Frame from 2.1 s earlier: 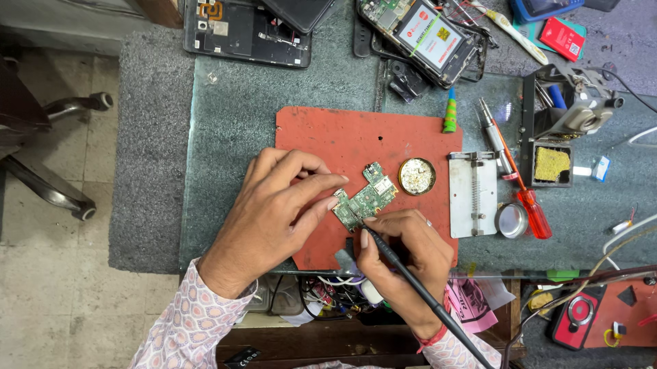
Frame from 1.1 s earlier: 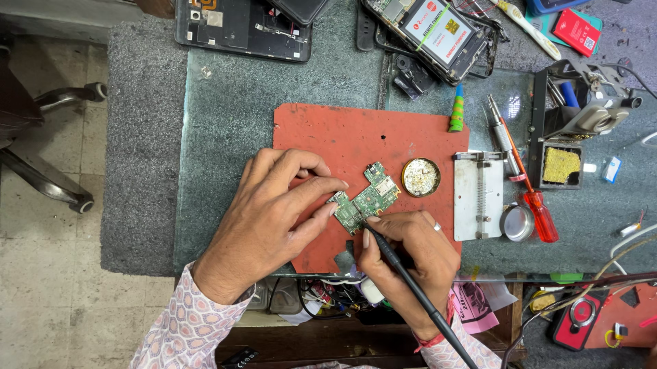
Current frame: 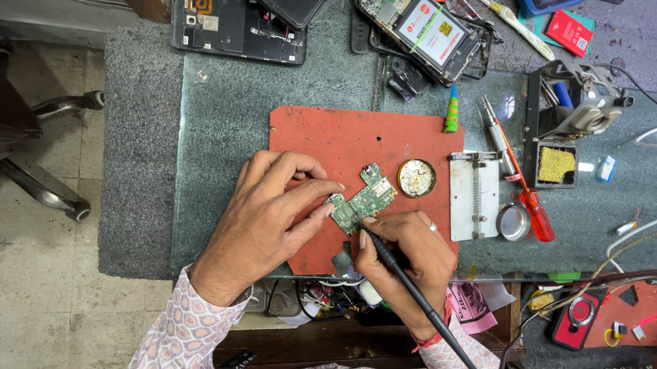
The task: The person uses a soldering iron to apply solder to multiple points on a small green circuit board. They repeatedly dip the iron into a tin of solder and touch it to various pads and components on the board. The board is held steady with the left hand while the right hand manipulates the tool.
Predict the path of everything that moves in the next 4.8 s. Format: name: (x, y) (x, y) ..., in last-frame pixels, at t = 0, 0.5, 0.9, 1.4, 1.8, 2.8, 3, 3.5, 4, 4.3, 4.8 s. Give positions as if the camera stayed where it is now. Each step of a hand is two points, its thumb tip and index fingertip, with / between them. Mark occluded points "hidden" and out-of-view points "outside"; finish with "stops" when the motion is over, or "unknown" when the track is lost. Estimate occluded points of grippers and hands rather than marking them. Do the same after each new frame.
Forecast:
right hand: (361, 234)/(371, 226) (361, 233)/(372, 227) (369, 231)/(379, 222) (369, 230)/(377, 221) (368, 228)/(376, 219) (368, 228)/(376, 219) (372, 227)/(380, 217) stops

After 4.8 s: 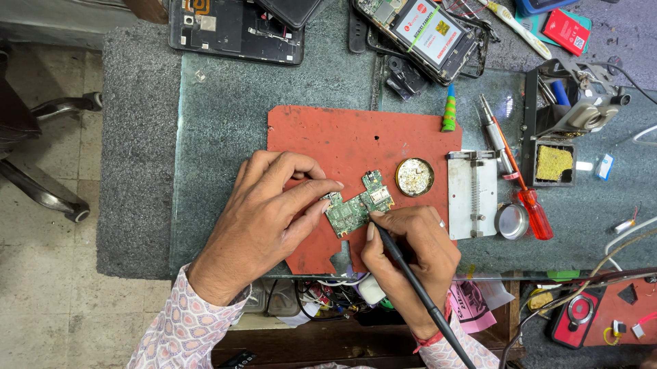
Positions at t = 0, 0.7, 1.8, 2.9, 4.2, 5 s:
small green circuit board: (360, 204) (360, 205) (360, 205) (359, 203) (356, 194) (354, 186)
black corded soldering iron: (406, 270) (406, 269) (410, 267) (409, 266) (445, 242) (455, 244)
left hand: (325, 209)/(337, 188) (325, 211)/(335, 189) (325, 209)/(334, 188) (324, 209)/(334, 187) (338, 211)/(331, 170) (335, 215)/(333, 163)
right hand: (372, 226)/(380, 217) (373, 226)/(380, 218) (379, 224)/(387, 215) (377, 222)/(387, 215) (414, 200)/(421, 192) (422, 200)/(426, 193)

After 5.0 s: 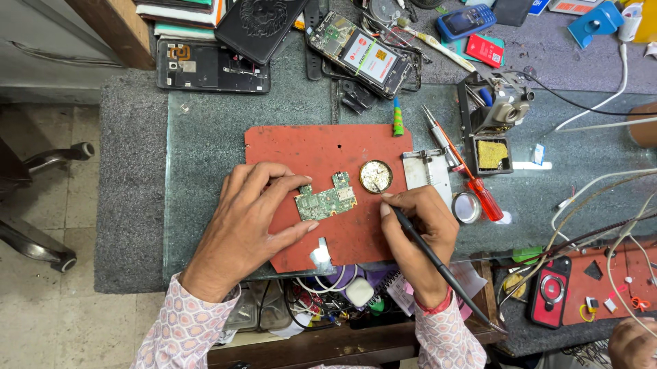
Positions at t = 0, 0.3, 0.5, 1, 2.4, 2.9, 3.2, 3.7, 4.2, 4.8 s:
black corded soldering iron: (421, 243) (410, 246) (413, 247) (415, 246) (380, 271) stops
right hand: (388, 207)/(389, 201) (382, 212)/(383, 207) (382, 210)/(383, 206) (383, 210)/(385, 205) (352, 243)/(366, 239) (350, 243)/(361, 239) (350, 243)/(360, 238) stops

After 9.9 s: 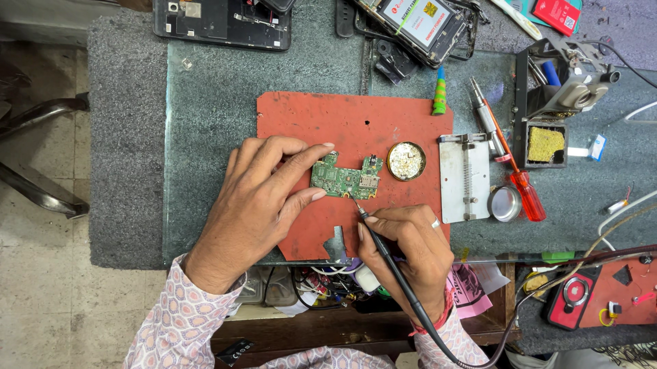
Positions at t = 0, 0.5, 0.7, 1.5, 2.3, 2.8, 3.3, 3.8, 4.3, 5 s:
black corded soldering iron: (390, 261) (398, 263) (397, 261) (396, 261) (399, 262) (398, 263) (398, 262) (405, 261) (409, 253) (401, 257)
left hand: (321, 201)/(328, 147) (320, 199)/(326, 146) (320, 198)/(326, 146) (319, 200)/(327, 146) (321, 199)/(327, 145) (319, 199)/(327, 145) (320, 199)/(326, 144) (320, 197)/(325, 143) (331, 204)/(315, 151) (333, 210)/(318, 156)
right hand: (362, 227)/(374, 223) (374, 229)/(388, 230) (373, 229)/(386, 230) (372, 229)/(385, 230) (375, 229)/(387, 230) (374, 229)/(387, 229) (374, 229)/(388, 230) (381, 226)/(396, 225) (384, 216)/(394, 209) (376, 220)/(387, 214)

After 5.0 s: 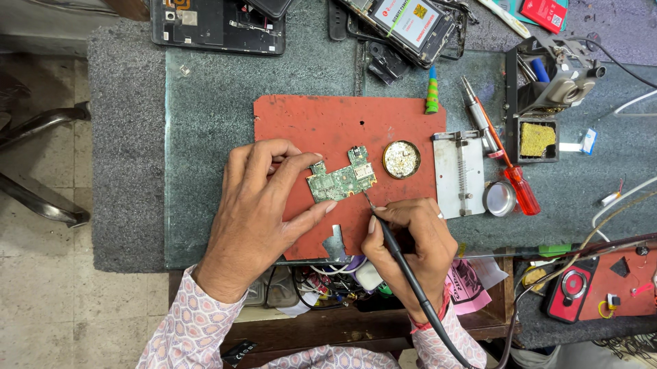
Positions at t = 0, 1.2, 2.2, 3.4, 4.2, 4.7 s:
black corded soldering iron: (398, 255) (396, 255) (393, 260) (425, 239) stops
right hand: (373, 219)/(383, 214) (370, 220)/(379, 213) (368, 226)/(378, 220) (399, 196)/(407, 185) (403, 194)/(411, 186) (398, 196)/(406, 187)

